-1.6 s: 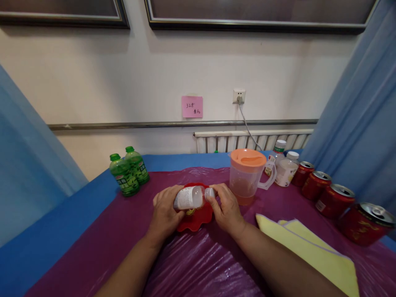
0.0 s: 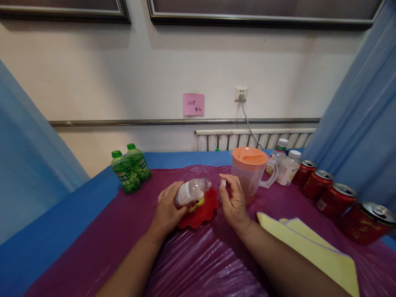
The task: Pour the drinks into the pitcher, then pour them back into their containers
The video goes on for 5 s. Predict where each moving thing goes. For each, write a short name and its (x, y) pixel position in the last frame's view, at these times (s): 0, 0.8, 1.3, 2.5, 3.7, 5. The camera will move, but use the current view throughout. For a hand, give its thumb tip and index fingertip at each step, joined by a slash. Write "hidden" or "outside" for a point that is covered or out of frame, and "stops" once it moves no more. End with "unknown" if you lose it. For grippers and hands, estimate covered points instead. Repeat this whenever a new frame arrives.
white bottle cap: (223, 184) (230, 232) stops
clear pitcher with orange lid: (248, 172) (248, 172) (247, 176) (232, 158) (225, 159) (225, 158)
left hand: (188, 203)/(185, 185) (194, 202)/(186, 190) (193, 204)/(185, 190) (195, 212)/(189, 192) (197, 215)/(192, 199) (198, 218)/(193, 201)
right hand: (221, 188)/(219, 177) (230, 239)/(232, 236) (273, 167)/(270, 173) (228, 124)/(246, 135) (208, 132)/(238, 131) (207, 131)/(237, 132)

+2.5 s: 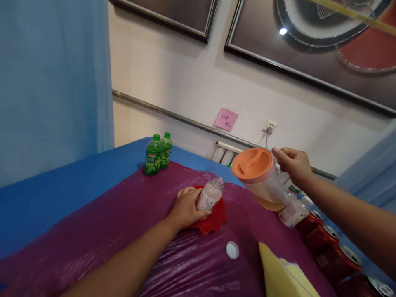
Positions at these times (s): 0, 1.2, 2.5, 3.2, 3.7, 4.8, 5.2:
left hand: (208, 213)/(206, 193) (210, 217)/(207, 200) (211, 220)/(208, 202) stops
right hand: (272, 149)/(282, 164) (258, 150)/(281, 159) (259, 149)/(280, 159) (261, 148)/(280, 157) (260, 149)/(282, 158) (261, 148)/(285, 157) (263, 147)/(285, 157)

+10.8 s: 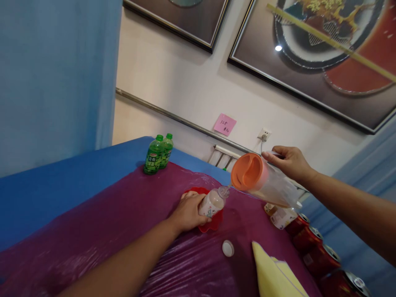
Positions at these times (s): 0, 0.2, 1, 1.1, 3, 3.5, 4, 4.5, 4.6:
clear bottle with white label: (213, 203) (213, 203) (213, 203) (213, 204) (209, 197) (207, 193) (208, 193) (211, 200) (211, 201)
white bottle cap: (228, 248) (228, 248) (228, 248) (228, 248) (228, 248) (228, 247) (244, 187) (230, 187) (229, 188)
clear pitcher with orange lid: (263, 180) (263, 180) (263, 181) (263, 181) (251, 195) (262, 189) stops
left hand: (210, 222)/(208, 204) (211, 223)/(209, 204) (210, 223)/(209, 204) (210, 223)/(209, 204) (207, 212)/(206, 193) (211, 206)/(205, 192) (212, 206)/(206, 188) (211, 214)/(209, 194) (212, 215)/(210, 195)
right hand: (261, 154)/(281, 163) (261, 154)/(282, 163) (261, 156)/(280, 166) (261, 157)/(280, 165) (273, 191)/(268, 199) (228, 254)/(227, 239) (244, 192)/(239, 186) (231, 188)/(236, 188) (229, 189)/(234, 188)

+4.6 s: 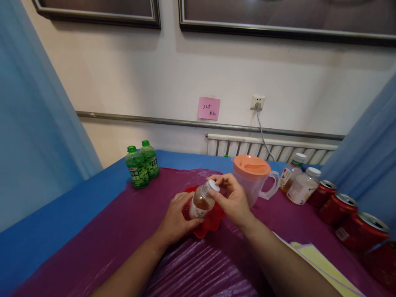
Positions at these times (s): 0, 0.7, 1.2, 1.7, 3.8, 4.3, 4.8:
clear bottle with white label: (202, 203) (203, 205) (204, 207) (205, 207) (231, 201) (281, 198) (313, 197)
white bottle cap: (213, 186) (213, 190) (214, 192) (216, 194) (246, 172) (296, 176) (327, 179)
left hand: (204, 219)/(201, 196) (204, 224)/(202, 198) (205, 225)/(203, 199) (208, 228)/(205, 202) (197, 207)/(193, 186) (195, 197)/(192, 188) (194, 197)/(192, 189)
right hand: (208, 191)/(216, 186) (210, 198)/(208, 185) (210, 200)/(208, 187) (202, 212)/(208, 179) (228, 202)/(235, 178) unknown

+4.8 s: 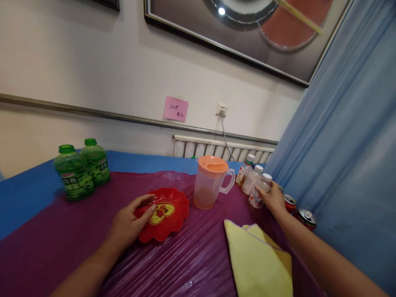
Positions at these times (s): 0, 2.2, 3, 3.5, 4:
green plastic bottle: (74, 173) (61, 178) (144, 198) (144, 206) (143, 211)
left hand: (155, 205)/(154, 198) (85, 185)/(66, 184) (155, 207)/(145, 194) (159, 213)/(150, 199) (159, 218)/(153, 200)
right hand: (257, 186)/(266, 182) outside (222, 204)/(226, 190) (230, 170)/(230, 182) unknown

